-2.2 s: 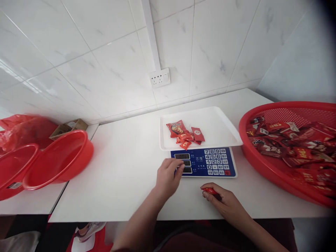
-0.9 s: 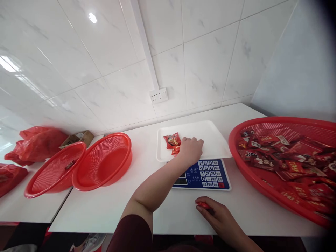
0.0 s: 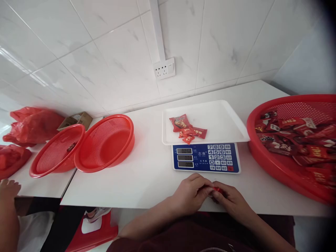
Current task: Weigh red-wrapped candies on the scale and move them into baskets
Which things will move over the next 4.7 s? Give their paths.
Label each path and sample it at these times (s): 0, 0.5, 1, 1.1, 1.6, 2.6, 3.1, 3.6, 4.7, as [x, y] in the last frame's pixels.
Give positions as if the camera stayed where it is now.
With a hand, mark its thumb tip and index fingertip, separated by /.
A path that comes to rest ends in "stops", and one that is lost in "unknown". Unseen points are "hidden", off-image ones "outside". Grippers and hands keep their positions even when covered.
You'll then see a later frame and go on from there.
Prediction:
red plastic colander basket: [105, 143] [105, 143] [105, 143] [105, 143] [105, 143] [105, 143] [102, 146] [117, 148] [117, 148]
red packet with round logo: hidden [202, 183] [213, 130] [208, 123] [196, 126] stops
red-wrapped candy: [217, 190] [214, 191] [230, 139] [222, 130] [211, 130] [248, 124] hidden hidden hidden
small orange-red candy: [188, 139] [188, 139] [188, 139] [188, 139] [188, 139] [188, 139] [188, 139] [188, 139] [160, 130]
left hand: [210, 189]/[217, 188] [208, 185]/[208, 178] [191, 168]/[192, 164] [187, 165]/[189, 163] [179, 161]/[182, 160] [175, 160]/[179, 159] [130, 151]/[125, 144] [171, 146]/[179, 137] [163, 132]/[160, 132]
right hand: [209, 189]/[209, 197] [212, 186]/[203, 191] [222, 134]/[218, 127] [214, 127]/[212, 122] [202, 126]/[202, 126] [235, 123]/[239, 120] [265, 159]/[263, 146] [256, 182]/[229, 162] [211, 194]/[199, 184]

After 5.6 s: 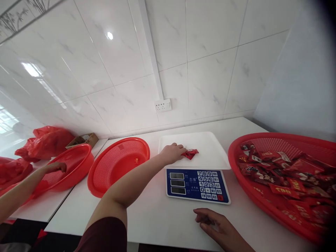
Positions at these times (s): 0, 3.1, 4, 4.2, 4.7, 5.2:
red packet with white lettering: hidden hidden [191, 151] [189, 154] [193, 159] [193, 159]
left hand: [185, 156]/[187, 154] [173, 160]/[174, 155] [169, 161]/[170, 152] [169, 160]/[169, 153] stops
right hand: [199, 220]/[191, 212] [269, 158]/[272, 155] [193, 152]/[186, 145] [192, 152]/[188, 148] [238, 157]/[227, 147] [297, 173]/[295, 168]

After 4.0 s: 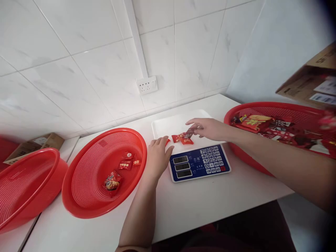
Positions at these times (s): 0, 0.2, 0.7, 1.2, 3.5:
red packet with white lettering: [191, 131] [189, 134] [197, 139] stops
right hand: [195, 132]/[185, 126] [194, 131]/[187, 128] [242, 127]/[227, 120] [284, 131]/[279, 128] unknown

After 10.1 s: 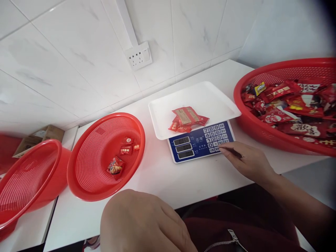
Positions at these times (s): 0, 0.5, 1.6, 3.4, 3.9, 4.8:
red plastic colander basket: [106, 156] [106, 156] [106, 156] [10, 200] outside outside
red plastic colander basket: [30, 182] [30, 182] outside [113, 141] stops
flat red and tan packet: [186, 115] [186, 115] [186, 115] [186, 115] [188, 115] [153, 97]
right hand: [222, 150]/[217, 148] [209, 174]/[206, 175] [209, 172]/[206, 173] [210, 170]/[207, 173] [210, 169]/[208, 173] [211, 170]/[210, 174]

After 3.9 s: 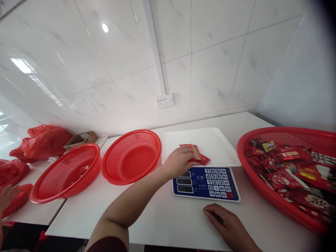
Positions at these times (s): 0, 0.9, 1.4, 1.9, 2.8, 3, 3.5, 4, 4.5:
red packet with white lettering: [204, 160] [204, 160] [204, 160] [204, 149] [153, 144] hidden hidden hidden hidden
flat red and tan packet: [192, 151] [167, 131] [134, 156] stops
red and white candy packet: hidden hidden hidden hidden hidden hidden hidden [268, 157] [234, 135]
left hand: [195, 162]/[197, 160] [163, 134]/[165, 136] [196, 162]/[191, 148] [201, 151]/[197, 150] [161, 142]/[157, 131] [164, 146]/[158, 127] [155, 142]/[156, 135] [149, 144]/[148, 136] [147, 146]/[148, 139]
right hand: [205, 211]/[203, 215] [206, 212]/[205, 217] [206, 211]/[204, 217] [206, 212]/[205, 218] [210, 212]/[206, 216] [282, 199]/[266, 189] [285, 194]/[255, 169] [273, 164]/[262, 156] [242, 141]/[239, 138]

